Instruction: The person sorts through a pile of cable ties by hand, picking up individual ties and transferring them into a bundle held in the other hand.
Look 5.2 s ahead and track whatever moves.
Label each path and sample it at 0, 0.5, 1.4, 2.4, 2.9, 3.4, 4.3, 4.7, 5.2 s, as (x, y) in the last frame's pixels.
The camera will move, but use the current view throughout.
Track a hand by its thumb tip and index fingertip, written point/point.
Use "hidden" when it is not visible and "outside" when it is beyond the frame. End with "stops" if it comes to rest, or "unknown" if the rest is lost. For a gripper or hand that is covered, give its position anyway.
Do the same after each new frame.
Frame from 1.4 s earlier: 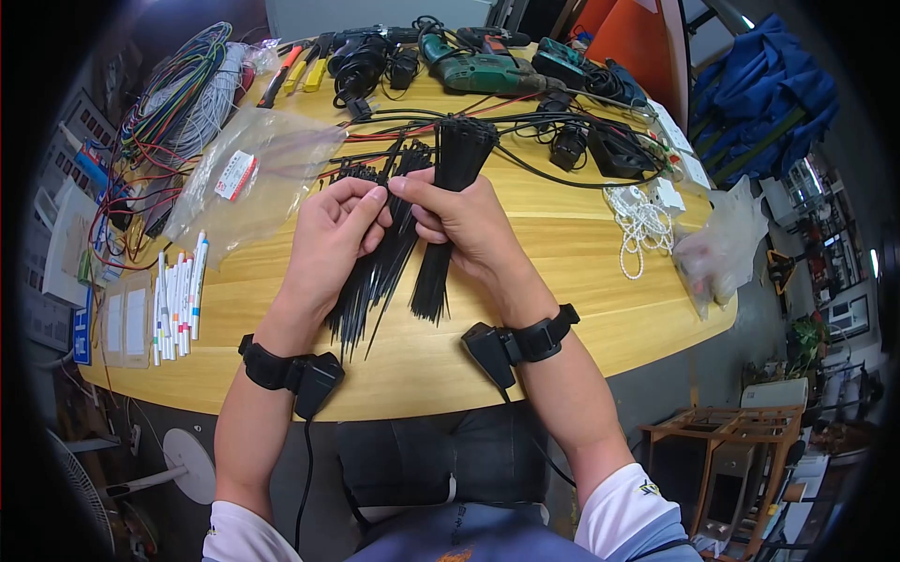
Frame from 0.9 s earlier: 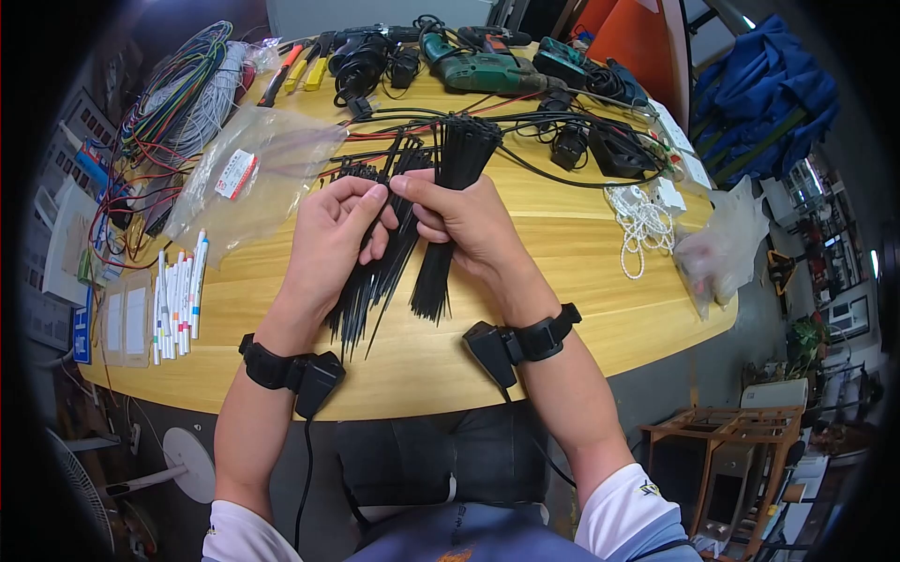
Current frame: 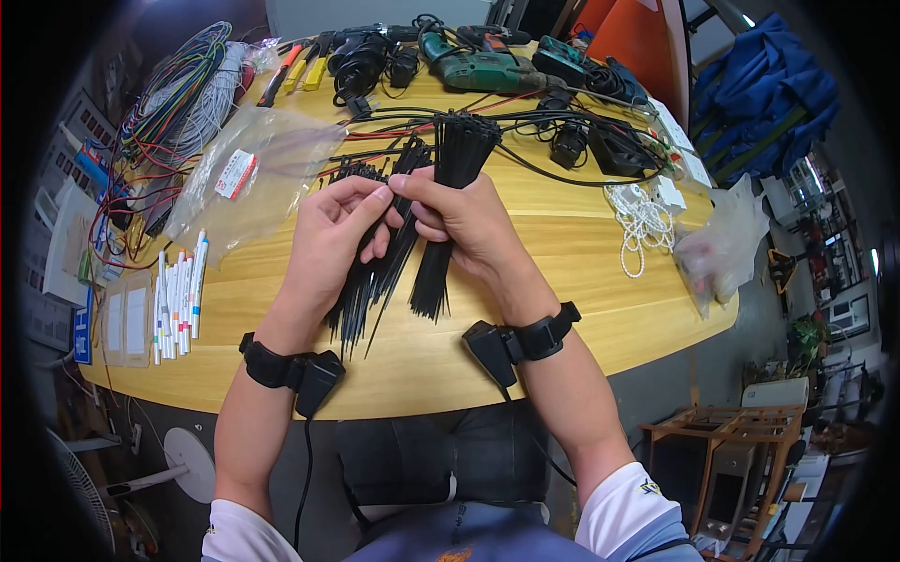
thick bundle of black cable ties: (447, 212) (451, 211) (459, 203) (468, 199) (473, 199) (465, 210) (474, 197) stops
small bunch of black cable ties: (391, 202) (390, 201) (406, 196) (470, 209) hidden hidden hidden hidden hidden
small bunch of black cable ties: hidden hidden hidden hidden (381, 233) (399, 197) (430, 195) stops
left hand: (386, 190)/(396, 198) (383, 185)/(396, 195) (394, 194)/(407, 205) (389, 194)/(394, 203) (383, 230)/(370, 236) (390, 211)/(385, 218) (408, 212)/(419, 217) (413, 223)/(423, 226) (411, 221)/(422, 227)
right hand: (401, 183)/(412, 193) (405, 176)/(415, 184) (420, 161)/(429, 173) (479, 132)/(478, 168) (493, 126)/(467, 147) (453, 137)/(446, 155) (464, 132)/(449, 134) (468, 130)/(449, 133) (469, 130)/(457, 134)

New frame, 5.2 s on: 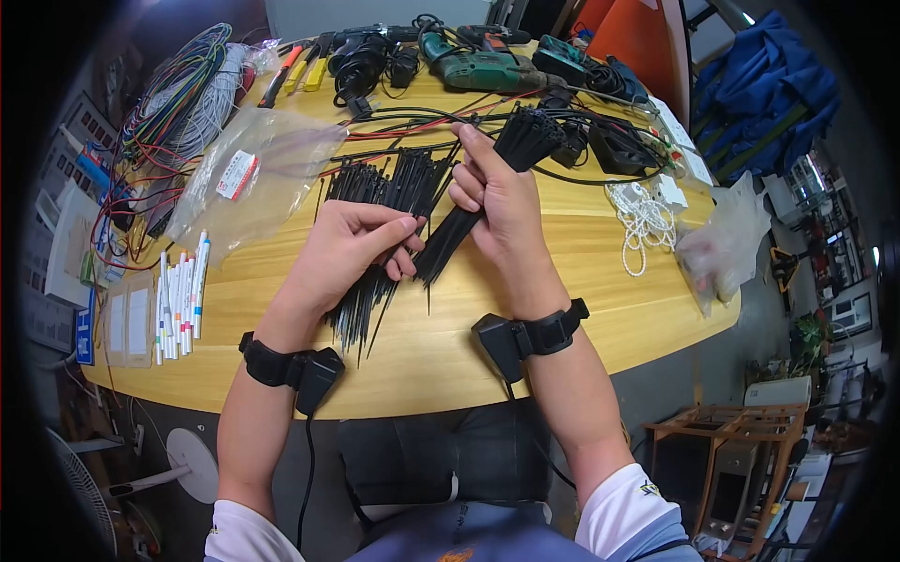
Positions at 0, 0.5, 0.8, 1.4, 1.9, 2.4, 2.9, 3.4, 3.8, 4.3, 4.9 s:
thick bundle of black cable ties: (477, 194) (464, 206) (463, 207) (450, 216) (452, 214) (458, 207) (472, 200) (477, 200) (472, 207) (473, 204) (462, 204)
small bunch of black cable ties: (432, 192) (413, 202) (411, 204) (396, 201) (400, 200) (436, 185) hidden hidden hidden hidden hidden
small bunch of black cable ties: hidden hidden hidden hidden hidden hidden hidden (383, 233) (393, 192) (426, 208) (409, 203)
left hand: (411, 221)/(422, 227) (405, 208)/(411, 216) (402, 206)/(408, 212) (389, 196)/(398, 202) (394, 197)/(404, 207) (408, 213)/(419, 224) (399, 203)/(393, 220) (385, 231)/(371, 241) (392, 204)/(386, 217) (414, 227)/(409, 237) (402, 204)/(408, 213)
right hand: (468, 130)/(457, 134) (432, 150)/(419, 158) (435, 150)/(437, 163) (405, 173)/(410, 183) (406, 174)/(411, 185) (442, 138)/(450, 164) (503, 122)/(498, 162) (500, 123)/(500, 161) (469, 130)/(475, 159) (462, 134)/(449, 145) (429, 153)/(424, 169)

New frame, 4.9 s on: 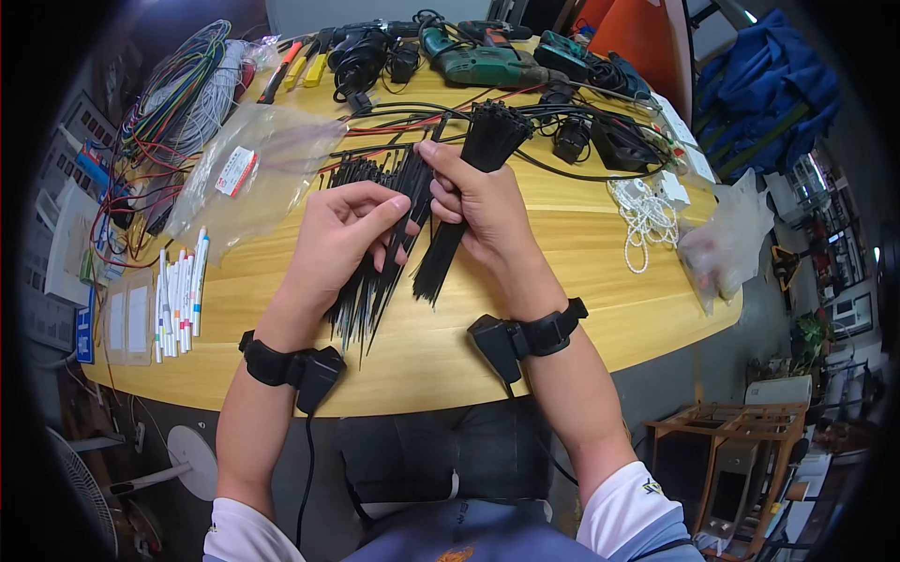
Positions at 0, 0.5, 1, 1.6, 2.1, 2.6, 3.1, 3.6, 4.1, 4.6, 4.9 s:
thick bundle of black cable ties: (463, 200) (462, 199) (460, 200) (460, 198) (461, 198) (455, 201) (466, 194) (464, 190) (481, 187) (480, 188) (476, 197)
left hand: (401, 200)/(408, 208) (400, 196)/(405, 206) (394, 191)/(401, 200) (389, 186)/(399, 201) (389, 185)/(398, 197) (399, 196)/(409, 205) (402, 201)/(415, 209) (433, 225)/(442, 251) (368, 235)/(342, 235) (343, 181)/(321, 198) (361, 179)/(359, 203)
right hand: (430, 147)/(424, 164) (431, 146)/(426, 162) (424, 154)/(423, 162) (423, 153)/(421, 163) (424, 154)/(424, 167) (416, 156)/(433, 174) (437, 136)/(449, 162) (457, 128)/(468, 179) (502, 119)/(494, 167) (499, 119)/(494, 162) (480, 123)/(484, 158)

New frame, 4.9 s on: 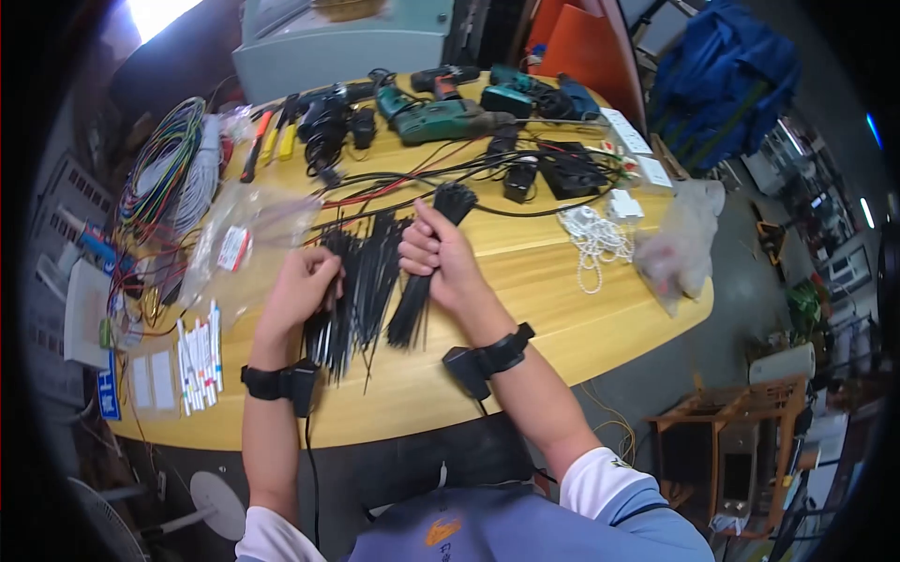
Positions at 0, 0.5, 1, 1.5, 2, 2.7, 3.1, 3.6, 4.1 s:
thick bundle of black cable ties: (429, 263) (409, 282) (415, 273) (403, 281) (403, 281) (409, 272) (400, 280) (412, 269) (409, 270)
small bunch of black cable ties: (339, 264) (359, 273) (376, 280) (373, 279) (373, 279) (374, 272) (364, 286) (375, 272) (372, 271)
left hand: (338, 257)/(340, 275) (357, 266)/(367, 279) (373, 275)/(382, 286) (372, 272)/(380, 282) (375, 273)/(378, 280) (363, 264)/(371, 270) (353, 257)/(362, 269) (364, 264)/(372, 273) (364, 265)/(373, 273)
right hand: (424, 200)/(431, 230) (374, 242)/(371, 242) (383, 233)/(383, 237) (367, 247)/(374, 258) (374, 234)/(369, 253) (385, 225)/(375, 236) (365, 249)/(367, 262) (382, 229)/(376, 236) (377, 234)/(372, 242)

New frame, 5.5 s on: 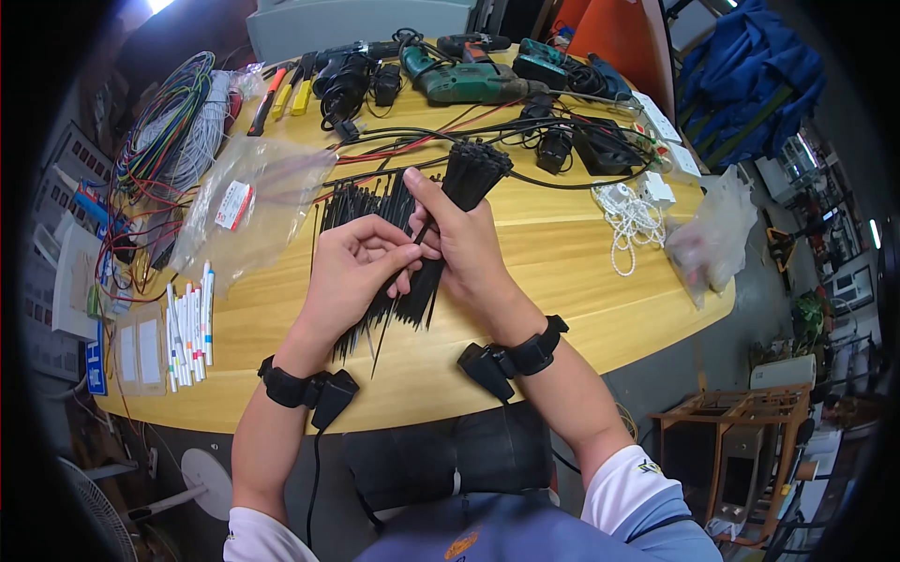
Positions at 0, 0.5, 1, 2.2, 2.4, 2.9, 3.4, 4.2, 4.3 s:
small bunch of black cable ties: (415, 247) (432, 232) hidden hidden hidden hidden hidden hidden hidden
small bunch of black cable ties: hidden hidden (379, 260) (397, 203) (403, 206) (402, 204) (407, 211) stops
left hand: (415, 248)/(411, 247) (389, 219)/(394, 235) (382, 255)/(366, 257) (393, 239)/(383, 245) (395, 244)/(385, 250) (386, 228)/(391, 226) (392, 233)/(396, 235) stops
right hand: (417, 172)/(425, 210) (490, 145)/(469, 196) (490, 144)/(489, 195) (403, 194)/(405, 198) (398, 194)/(420, 209) (406, 184)/(408, 196) (418, 175)/(418, 189) (412, 183)/(411, 189) (412, 184)/(410, 189)

